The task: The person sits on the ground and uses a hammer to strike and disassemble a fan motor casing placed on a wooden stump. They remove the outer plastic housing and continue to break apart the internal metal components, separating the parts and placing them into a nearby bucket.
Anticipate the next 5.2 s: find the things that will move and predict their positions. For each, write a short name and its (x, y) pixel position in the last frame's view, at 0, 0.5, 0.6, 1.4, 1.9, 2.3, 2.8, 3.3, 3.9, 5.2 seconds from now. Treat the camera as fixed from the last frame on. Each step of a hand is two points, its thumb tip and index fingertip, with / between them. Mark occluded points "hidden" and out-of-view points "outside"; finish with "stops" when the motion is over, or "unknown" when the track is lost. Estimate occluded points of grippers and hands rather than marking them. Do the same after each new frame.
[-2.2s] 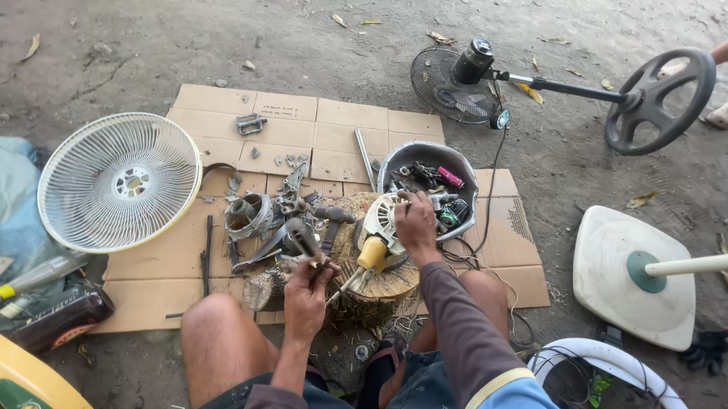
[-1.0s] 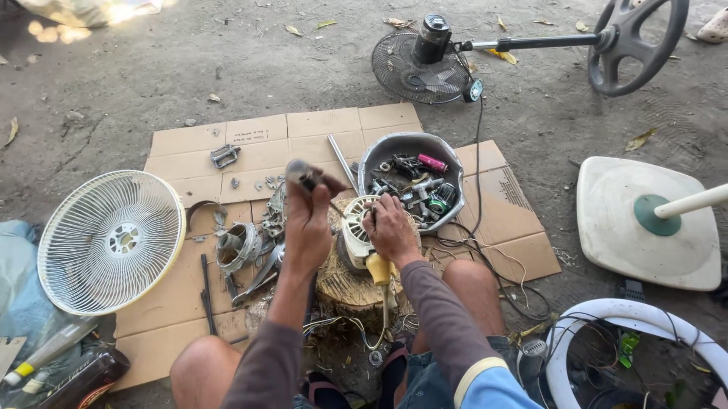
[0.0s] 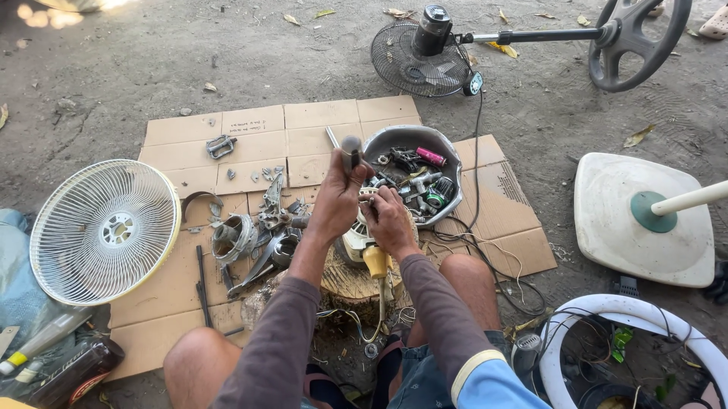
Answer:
screwdriver with translucent handle: (353, 165) (363, 165) (369, 163) (356, 150) (366, 162) (353, 168) (362, 172) (343, 166) (339, 167) (331, 179)
left hand: (365, 166)/(366, 164) (366, 161)/(361, 116) (375, 163)/(378, 128) (378, 149)/(354, 130) (385, 165)/(363, 156) (356, 186)/(358, 183) (373, 190)/(358, 191) (361, 187)/(353, 190) (360, 190)/(349, 192) (359, 187)/(344, 199)

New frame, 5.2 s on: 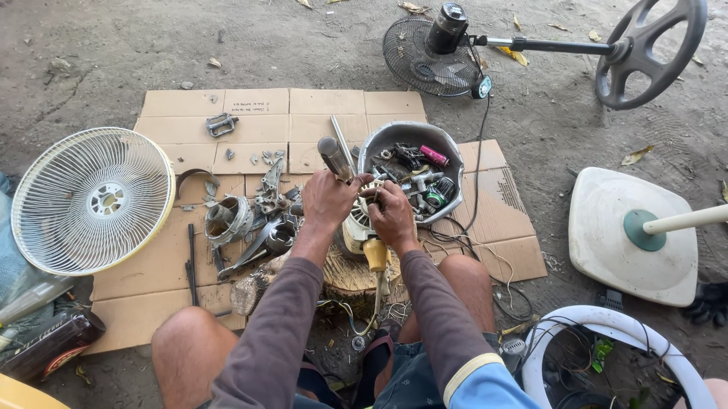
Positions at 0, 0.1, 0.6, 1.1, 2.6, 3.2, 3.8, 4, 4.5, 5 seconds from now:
screwdriver with translucent handle: (340, 166) (340, 166) (340, 166) (337, 163) (355, 289) (373, 291) (378, 295) (378, 294) (380, 290) (285, 242)
fan motor with cream housing and yellow neck: (365, 227) (366, 226) (365, 223) (368, 222) (369, 217) (377, 215) (373, 212) (374, 210) (378, 217) (378, 218)
round white slotted motor cover: (365, 211) (366, 209) (366, 208) (367, 207) (369, 206) (377, 203) (375, 202) (376, 201) (381, 206) (381, 206)
left hand: (368, 177)/(351, 187) (369, 178)/(351, 187) (371, 178)/(351, 188) (372, 176)/(352, 187) (333, 278)/(346, 234) (340, 271)/(368, 236) (353, 279)/(374, 240) (353, 277)/(365, 240) (357, 278)/(365, 241) (298, 258)/(289, 247)
right hand: (375, 207)/(363, 197) (374, 207)/(363, 197) (374, 207)/(363, 198) (369, 205)/(363, 197) (378, 189)/(375, 193) (441, 171)/(436, 173) (362, 222)/(399, 182) (348, 233)/(404, 186) (358, 232)/(401, 188) (399, 211)/(409, 197)

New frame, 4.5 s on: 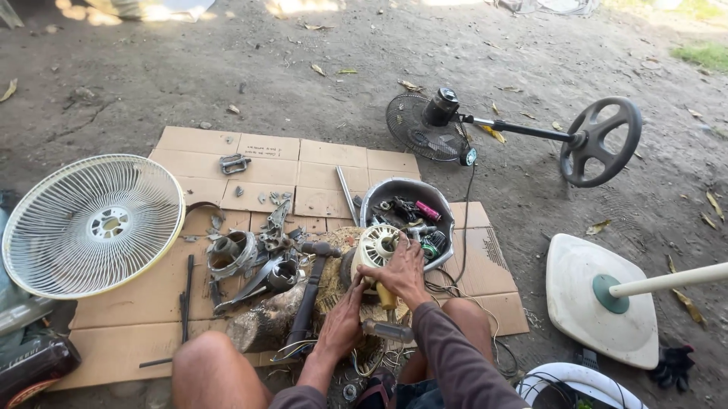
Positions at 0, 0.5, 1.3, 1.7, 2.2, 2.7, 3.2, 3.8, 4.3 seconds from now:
screwdriver with translucent handle: (375, 328) (286, 274) (305, 262) (343, 259) (321, 248) (328, 236) (340, 209) (260, 232) (292, 223)
round white slotted motor cover: (381, 247) (383, 246) (384, 248) (394, 245) (388, 240) (383, 245) (393, 236) (317, 232) (347, 241)
left hand: (353, 315)/(365, 278) (298, 291)/(289, 279) (329, 287)/(335, 293) (339, 292)/(342, 288) (326, 280)/(329, 278) (356, 259)/(342, 261) (357, 241)/(356, 235) (279, 250)/(279, 247) (311, 244)/(303, 245)
right hand: (359, 269)/(401, 232) (400, 252)/(407, 240) (399, 257)/(405, 242) (401, 246)/(406, 227) (393, 249)/(399, 235) (377, 253)/(392, 232) (412, 248)/(390, 243) (374, 259)/(383, 238) (370, 263)/(380, 243)

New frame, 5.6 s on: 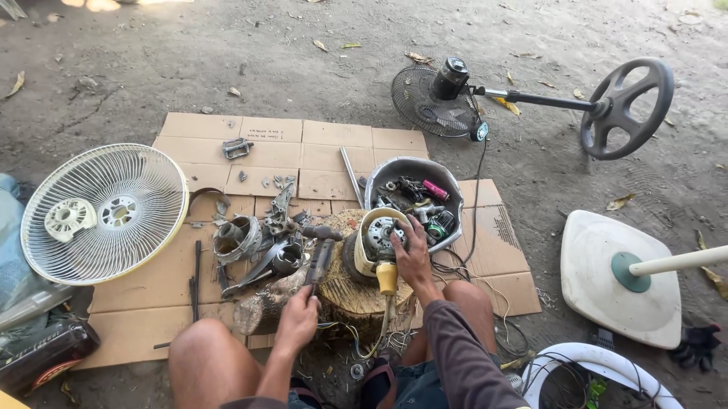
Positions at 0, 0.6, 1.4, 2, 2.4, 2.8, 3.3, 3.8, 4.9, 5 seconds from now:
screwdriver with translucent handle: (316, 273) (344, 281) (332, 279) (331, 281) (318, 280) (329, 292) (357, 291) (354, 297) (354, 310) (350, 308)
fan motor with cream housing and yellow neck: (381, 241) (388, 240) (390, 234) (377, 242) (395, 225) (399, 229) (392, 239) (393, 240) (387, 249) (386, 250)
left hand: (313, 299)/(318, 292) (343, 305)/(342, 281) (334, 284)/(343, 286) (333, 285)/(341, 286) (322, 283)/(331, 288) (340, 294)/(337, 302) (373, 293)/(368, 305) (362, 301)/(359, 314) (367, 309)/(357, 327) (360, 312)/(358, 327)
right hand: (393, 236)/(395, 221) (379, 258)/(421, 243) (409, 263)/(402, 259) (394, 262)/(413, 245) (381, 274)/(413, 232) (371, 288)/(393, 273) (379, 298)/(380, 284) (391, 262)/(398, 272) (398, 243)/(420, 229) (412, 241)/(425, 232)

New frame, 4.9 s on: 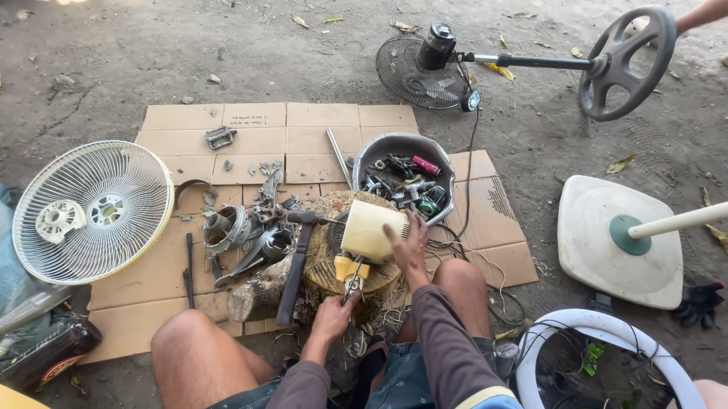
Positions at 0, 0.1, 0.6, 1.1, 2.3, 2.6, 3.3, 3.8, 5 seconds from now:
screwdriver with translucent handle: (346, 294) (342, 293) (290, 273) (293, 258) (316, 279) (339, 270) (319, 279) (335, 251) (318, 272)
fan motor with cream housing and yellow neck: (374, 232) (374, 234) (361, 241) (356, 241) (348, 258) (360, 249) (360, 237) (366, 239) (370, 235)
left hand: (358, 293)/(351, 311) (352, 296)/(352, 311) (308, 268)/(313, 280) (297, 265)/(295, 262) (326, 277)/(327, 288) (343, 268)/(342, 277) (325, 284)/(325, 284) (342, 253)/(341, 250) (332, 270)/(325, 267)
right hand: (384, 225)/(408, 210) (398, 223)/(413, 213) (364, 244)/(385, 228) (392, 238)/(391, 247) (349, 270)/(340, 252) (347, 264)/(336, 232) (341, 269)/(345, 218) (349, 277)/(342, 231) (341, 267)/(345, 222)

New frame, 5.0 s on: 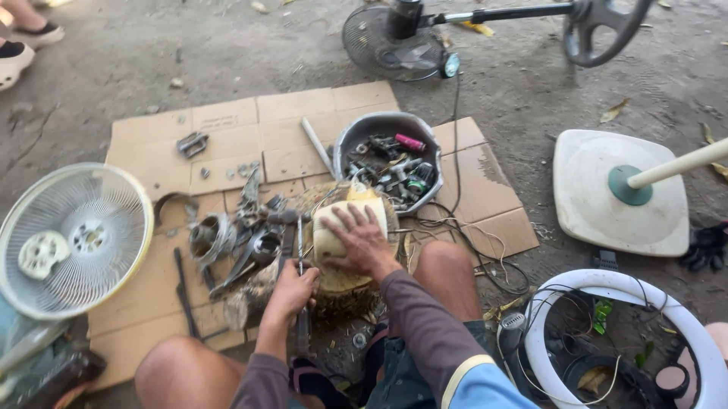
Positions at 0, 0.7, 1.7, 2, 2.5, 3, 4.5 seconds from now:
screwdriver with translucent handle: (301, 273) (299, 303) (304, 300) (321, 296) (334, 285) (338, 263) (338, 242)
fan motor with cream housing and yellow neck: (349, 228) (341, 238) (344, 217) (378, 210) (368, 213) stops
left hand: (315, 269)/(309, 267) (312, 296)/(311, 311) (310, 307)/(303, 287) (324, 310)/(324, 292) (335, 294)/(331, 269) (329, 283)/(336, 256) (328, 244)/(325, 232)
right hand: (324, 264)/(322, 218) (337, 244)/(368, 213) (335, 248)/(344, 201) (381, 210)/(395, 191) (372, 224)/(382, 190) (362, 230)/(385, 192) (363, 232)/(377, 192)

